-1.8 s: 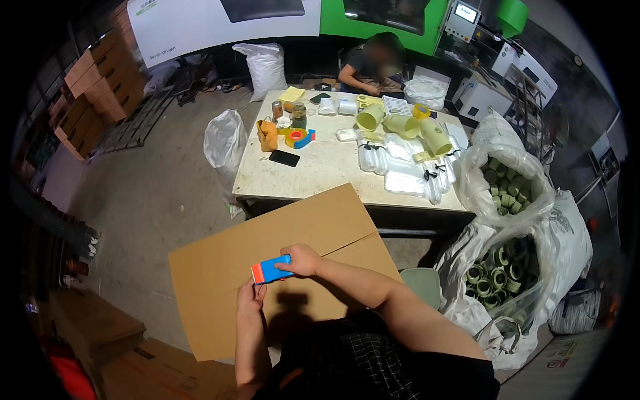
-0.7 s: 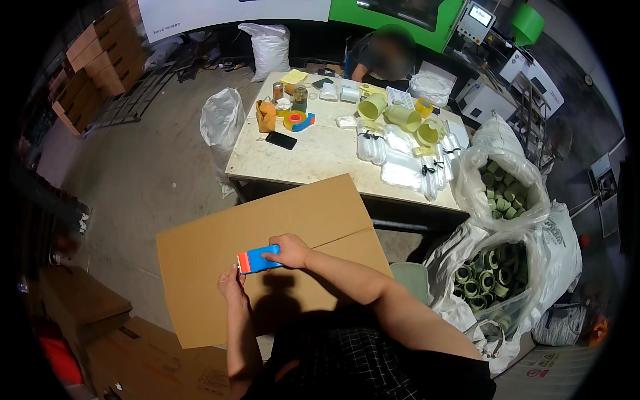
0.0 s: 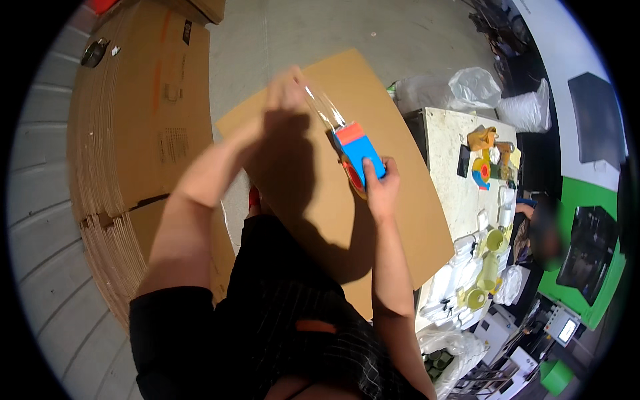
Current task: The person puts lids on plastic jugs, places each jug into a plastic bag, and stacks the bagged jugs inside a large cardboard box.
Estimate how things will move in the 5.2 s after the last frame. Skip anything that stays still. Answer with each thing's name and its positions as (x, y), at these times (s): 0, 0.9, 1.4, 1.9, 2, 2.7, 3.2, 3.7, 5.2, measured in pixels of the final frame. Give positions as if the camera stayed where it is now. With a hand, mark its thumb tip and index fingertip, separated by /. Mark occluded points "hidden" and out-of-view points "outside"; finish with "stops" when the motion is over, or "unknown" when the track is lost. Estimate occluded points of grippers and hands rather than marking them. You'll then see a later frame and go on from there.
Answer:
blue and orange tape dispenser: (358, 155) (367, 189) (422, 218) (444, 231) stops
large cardboard box: (335, 180) (342, 195) (343, 193) (321, 196) (322, 195) (305, 198) (331, 159) (327, 184) (395, 178)
left hand: (311, 80)/(301, 88) (296, 69)/(280, 54) (286, 54)/(268, 41) (254, 64)/(234, 53) (250, 72)/(229, 63) (135, 107)/(152, 106) (157, 159)/(177, 163) (197, 170)/(192, 168) (382, 226)/(388, 213)
right hand: (368, 159)/(373, 162) (357, 213)/(371, 176) (390, 278)/(392, 275) (429, 237)/(439, 233) (431, 248)/(434, 248) (400, 262)/(428, 265) (356, 272)/(352, 265) (309, 248)/(315, 237) (326, 318)/(322, 315)

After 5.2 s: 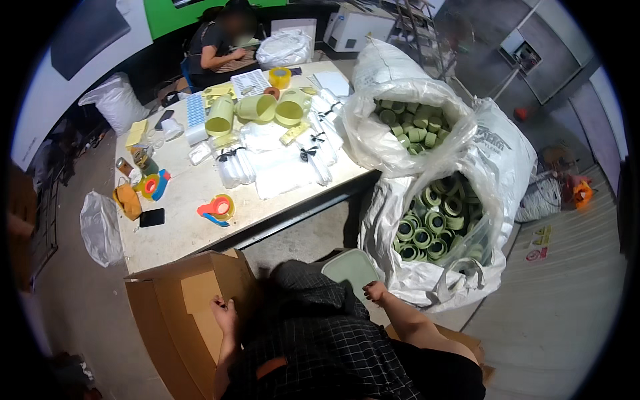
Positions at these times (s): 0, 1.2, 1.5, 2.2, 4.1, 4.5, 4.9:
sack of green caps: (410, 125) (410, 125) (408, 121) (396, 120) (392, 128) stops
left hand: (231, 302)/(219, 297) (311, 135)/(294, 128) (366, 112)/(353, 90) (367, 104)/(362, 104) (333, 201)/(324, 202) (340, 231)/(337, 240) (352, 252)/(351, 257)
right hand: (361, 289)/(360, 291) (400, 152)/(407, 150) (436, 127)/(454, 121) (430, 122)/(430, 125) (376, 194)/(378, 192) (376, 207)/(379, 208) (385, 231)/(390, 233)

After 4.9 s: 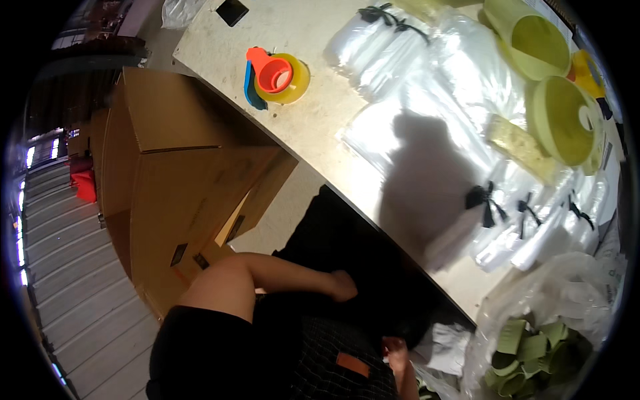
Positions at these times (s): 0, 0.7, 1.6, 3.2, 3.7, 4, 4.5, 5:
large cardboard box: (180, 180) (180, 180) (180, 180) (179, 191) (190, 203) (181, 216) (186, 217) (186, 216)
left hand: (344, 301)/(340, 299) (320, 237)/(321, 230) (374, 265)/(377, 255) (215, 193)/(200, 176) (237, 186)/(219, 168) (272, 202)/(265, 185) (287, 218)/(286, 204) (291, 214)/(293, 200)
right hand: (383, 340)/(381, 347) (389, 331)/(393, 330) (386, 321)/(390, 322) (379, 319)/(381, 320) unknown

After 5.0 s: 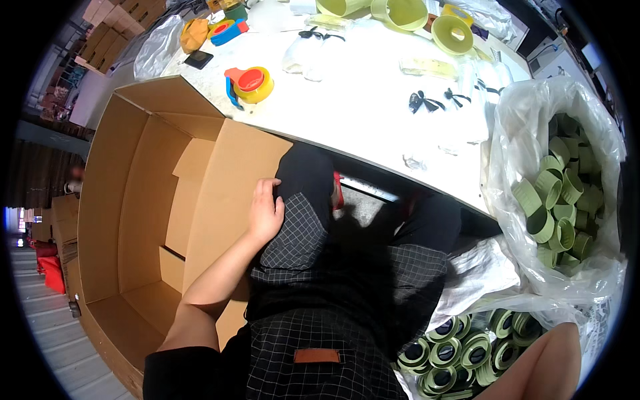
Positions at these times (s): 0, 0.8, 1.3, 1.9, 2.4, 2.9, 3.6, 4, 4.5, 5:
large cardboard box: (170, 225) (161, 182) stops
pale green plastic jug: hidden outside outside outside outside outside (382, 176) (419, 247) (438, 278) (430, 253)
green cup-shaped cap: hidden hidden hidden hidden (527, 190) (449, 213) (471, 227) (430, 241) (374, 255) (322, 265)
left hand: (280, 197)/(279, 180) (301, 337)/(388, 262) (368, 253)/(418, 180) (379, 134)/(384, 79) (336, 38)/(328, 30) outside (280, 137)/(300, 136) (335, 225)/(323, 207) (368, 235)/(358, 220) (358, 239)/(364, 219)
right hand: (509, 366)/(531, 322) (514, 359)/(555, 312) (522, 346)/(566, 300) (573, 222)/(604, 215) (543, 188)/(562, 186) (464, 215)/(475, 197) (484, 249)/(499, 211) (393, 276)/(410, 250) (451, 307)/(477, 302) (439, 327)/(443, 325)

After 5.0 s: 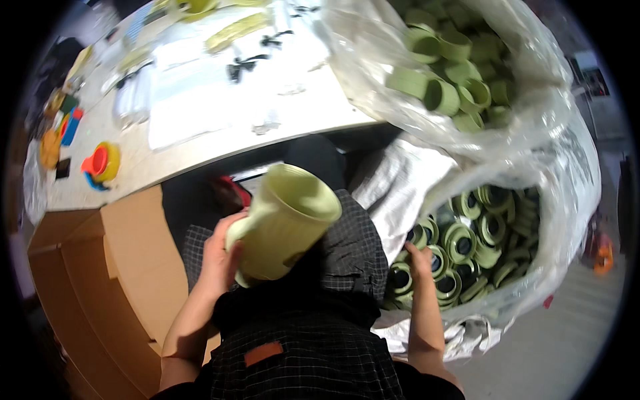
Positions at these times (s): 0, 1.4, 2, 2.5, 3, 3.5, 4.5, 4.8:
blue and orange tape dispenser: (101, 165) (101, 165) (101, 165) (101, 165) (99, 174) (96, 194) stops
pale green plastic jug: (283, 225) (243, 253) (261, 249) (257, 258) (265, 248) (251, 219) (271, 227) (271, 227)
green ring-shaped lid: (417, 238) (214, 235) (246, 227) (263, 235) (271, 212) (254, 176) (283, 197) (283, 197)
pale green plastic jug: hidden (207, 182) (207, 182) (144, 144) (74, 121) stops
clear plastic bag: hidden hidden (178, 114) (178, 114) (178, 114) (178, 114) (208, 104) (220, 121)
left hand: (245, 239)/(244, 215) (262, 266)/(248, 235) (282, 293)/(268, 252) (98, 190)/(101, 176) (119, 175)/(110, 175) (184, 166)/(184, 160) (251, 127)/(255, 134) (244, 141)/(252, 149)
right hand: (407, 243)/(411, 238) (289, 224)/(292, 187) (314, 214)/(313, 192) (322, 200)/(314, 178) (327, 198)/(319, 179) (308, 194)/(297, 158) (268, 147)/(267, 143) (265, 147)/(264, 148)

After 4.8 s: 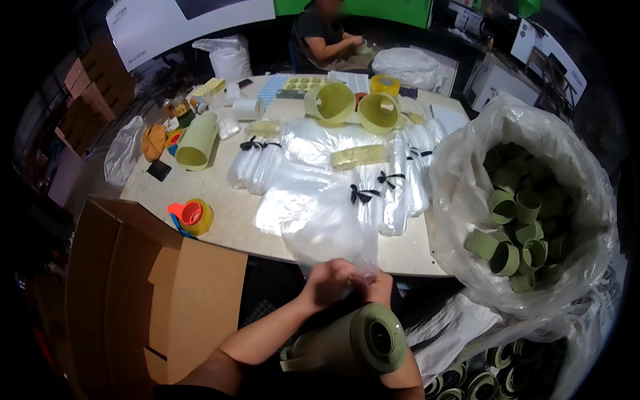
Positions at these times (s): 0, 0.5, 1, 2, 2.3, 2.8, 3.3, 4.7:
pale green plastic jug: (345, 342) (345, 342) (296, 309) outside hidden hidden hidden hidden
green ring-shaped lid: (380, 337) (380, 337) (287, 281) hidden hidden hidden hidden hidden
clear plastic bag: (330, 235) (380, 262) (304, 298) outside hidden hidden hidden hidden
pale green plastic jug: (331, 102) (331, 102) (331, 102) (331, 102) (326, 103) (345, 276) (309, 348) (316, 300)
green cup-shaped cap: (480, 244) (480, 244) (480, 244) (480, 244) (480, 244) (480, 244) (481, 249) (397, 335)
left hand: (346, 264)/(348, 272) (344, 273)/(343, 273) (277, 342)/(267, 325) (180, 375)/(169, 360) (166, 331)/(160, 319) (262, 276)/(261, 255) (263, 328)/(268, 322) (260, 298)/(261, 281)
right hand: (357, 273)/(355, 272) (436, 280)/(437, 281) (321, 361)/(326, 343) (325, 246)/(325, 229) (320, 127)/(334, 109) (386, 230)/(377, 226) (476, 245)/(477, 225) (455, 334)/(449, 298)

